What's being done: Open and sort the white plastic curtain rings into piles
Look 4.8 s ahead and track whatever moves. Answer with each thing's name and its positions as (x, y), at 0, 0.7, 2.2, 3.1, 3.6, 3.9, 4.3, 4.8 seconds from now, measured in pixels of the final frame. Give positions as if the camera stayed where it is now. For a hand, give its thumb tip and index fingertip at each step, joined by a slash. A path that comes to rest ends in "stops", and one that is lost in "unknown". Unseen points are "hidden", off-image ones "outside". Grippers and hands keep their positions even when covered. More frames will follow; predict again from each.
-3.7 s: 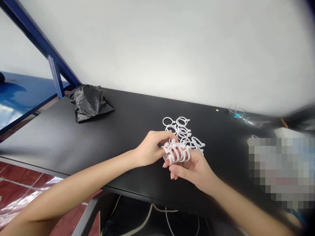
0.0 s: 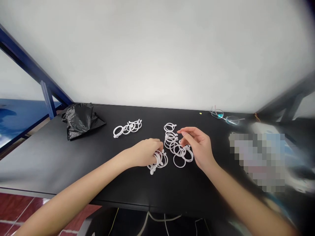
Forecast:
bunch of white plastic curtain rings: (157, 161) (157, 158) (164, 159) (164, 157) (165, 170) (163, 169) (162, 167) (162, 170)
left hand: (152, 154)/(158, 155) (170, 156)/(167, 152) (168, 164)/(176, 152) (166, 160)/(174, 155) (167, 169)/(180, 153) (168, 172)/(181, 155) (167, 160)/(164, 161) (164, 168)/(158, 167)
right hand: (182, 131)/(181, 131) (163, 166)/(164, 156) (158, 163)/(160, 176) (156, 168)/(162, 176) (157, 168)/(151, 185) (161, 164)/(145, 179) (160, 161)/(151, 184) (163, 168)/(154, 193)

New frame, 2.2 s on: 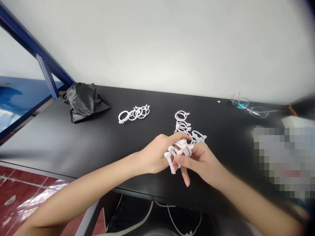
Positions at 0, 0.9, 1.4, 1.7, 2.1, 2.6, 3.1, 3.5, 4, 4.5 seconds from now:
bunch of white plastic curtain rings: (178, 153) (178, 150) (178, 164) (177, 163) (174, 160) (175, 164) (177, 151) (179, 155) (181, 154) (182, 152)
left hand: (181, 158)/(192, 145) (179, 153)/(188, 148) (179, 162)/(195, 146) (181, 166)/(197, 149) (179, 153)/(175, 153) (176, 161)/(170, 160) (176, 149)/(166, 150) (177, 153)/(165, 155) (174, 147)/(168, 154) (181, 149)/(175, 145)
right hand: (173, 158)/(174, 172) (170, 163)/(175, 172) (171, 163)/(161, 179) (177, 160)/(155, 174) (174, 154)/(162, 177) (178, 164)/(165, 188) (173, 153)/(163, 165) (175, 161)/(164, 174) (178, 158)/(167, 175) (179, 155)/(167, 168)

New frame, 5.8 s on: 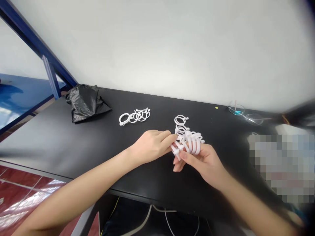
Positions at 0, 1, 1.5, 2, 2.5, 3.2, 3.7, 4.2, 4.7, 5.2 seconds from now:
bunch of white plastic curtain rings: (187, 145) (180, 151) (129, 114) (125, 117) (117, 121) stops
bunch of white plastic curtain rings: (182, 125) (182, 125) (182, 125) (182, 125) (182, 125) (181, 129) (175, 131) (170, 129) (170, 129) (172, 132)
left hand: (175, 143)/(174, 142) (175, 152)/(182, 155) (131, 112)/(129, 115) (126, 115)/(129, 109) (145, 108)/(149, 103) (177, 140)/(182, 138) (175, 139)/(172, 139) (165, 132)/(170, 127) (173, 126)/(171, 122) (178, 127)/(179, 127)
right hand: (177, 152)/(176, 162) (174, 160)/(170, 169) (200, 132)/(192, 130) (203, 130)/(197, 130) (252, 110)/(251, 109) (193, 142)/(192, 138) (190, 126)/(191, 124) (181, 121)/(185, 120) (188, 126)/(191, 122) (186, 134)/(186, 135)

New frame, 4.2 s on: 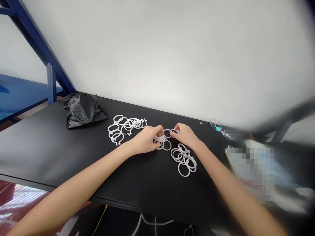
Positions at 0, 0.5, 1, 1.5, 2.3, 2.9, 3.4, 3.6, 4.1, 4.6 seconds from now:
bunch of white plastic curtain rings: (161, 139) (161, 139) (163, 142) (168, 145) (166, 143) (158, 137) (165, 142) (165, 140) (165, 140) (179, 153)
left hand: (157, 142)/(162, 138) (165, 136)/(163, 133) (169, 138)/(170, 138) (174, 148)/(173, 142) (174, 144)/(172, 139) (164, 131)/(166, 130) (169, 131)/(174, 134) (167, 131)/(172, 134) (170, 136)/(173, 134) (183, 170)/(192, 174)
right hand: (172, 132)/(175, 132) (177, 137)/(180, 134) (175, 144)/(175, 144) (173, 144)/(172, 143) (178, 142)/(173, 139) (166, 153)/(166, 157) (176, 138)/(175, 144) (177, 139)/(174, 142) (178, 138)/(179, 148) (170, 155)/(165, 157)

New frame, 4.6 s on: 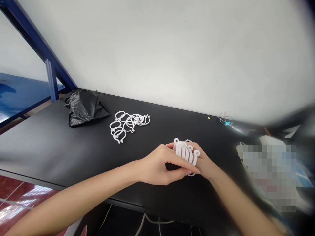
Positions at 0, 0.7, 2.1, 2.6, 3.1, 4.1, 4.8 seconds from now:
bunch of white plastic curtain rings: (186, 152) (182, 148) (170, 148) (171, 151) (172, 152) (172, 156) (171, 159)
left hand: (191, 173)/(201, 177) (177, 151)/(184, 136) (181, 147)/(185, 138) (170, 151)/(173, 157) (170, 153)/(173, 154) (172, 158)/(173, 156) (173, 157)/(169, 159)
right hand: (175, 154)/(170, 156) (182, 151)/(181, 151) (161, 166)/(163, 156) (169, 154)/(164, 161) (167, 159)/(162, 164) (172, 152)/(161, 173) (173, 154)/(159, 177)

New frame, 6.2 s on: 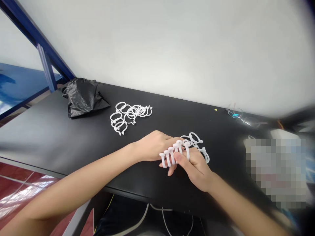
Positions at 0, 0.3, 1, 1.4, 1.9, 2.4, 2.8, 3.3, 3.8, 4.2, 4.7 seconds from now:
bunch of white plastic curtain rings: (175, 153) (177, 154) (178, 154) (177, 150) (181, 144) (184, 146) (182, 147) (185, 143) (190, 136) (193, 138) (180, 100)
left hand: (178, 154)/(180, 147) (178, 148)/(172, 149) (178, 151)/(170, 152) (176, 149)/(177, 147) (174, 141)/(171, 142) (174, 146)/(169, 149) (171, 142)/(166, 146) (175, 139)/(169, 144) (176, 136)/(171, 136) (175, 131)/(164, 140) (181, 148)/(169, 148)
right hand: (176, 153)/(169, 177) (178, 149)/(169, 176) (180, 153)/(162, 172) (169, 159)/(162, 163) (173, 145)/(171, 160) (174, 150)/(169, 161) (175, 147)/(166, 158) (172, 149)/(169, 153) (175, 142)/(174, 149) (179, 142)/(173, 151) (164, 106)/(162, 112)

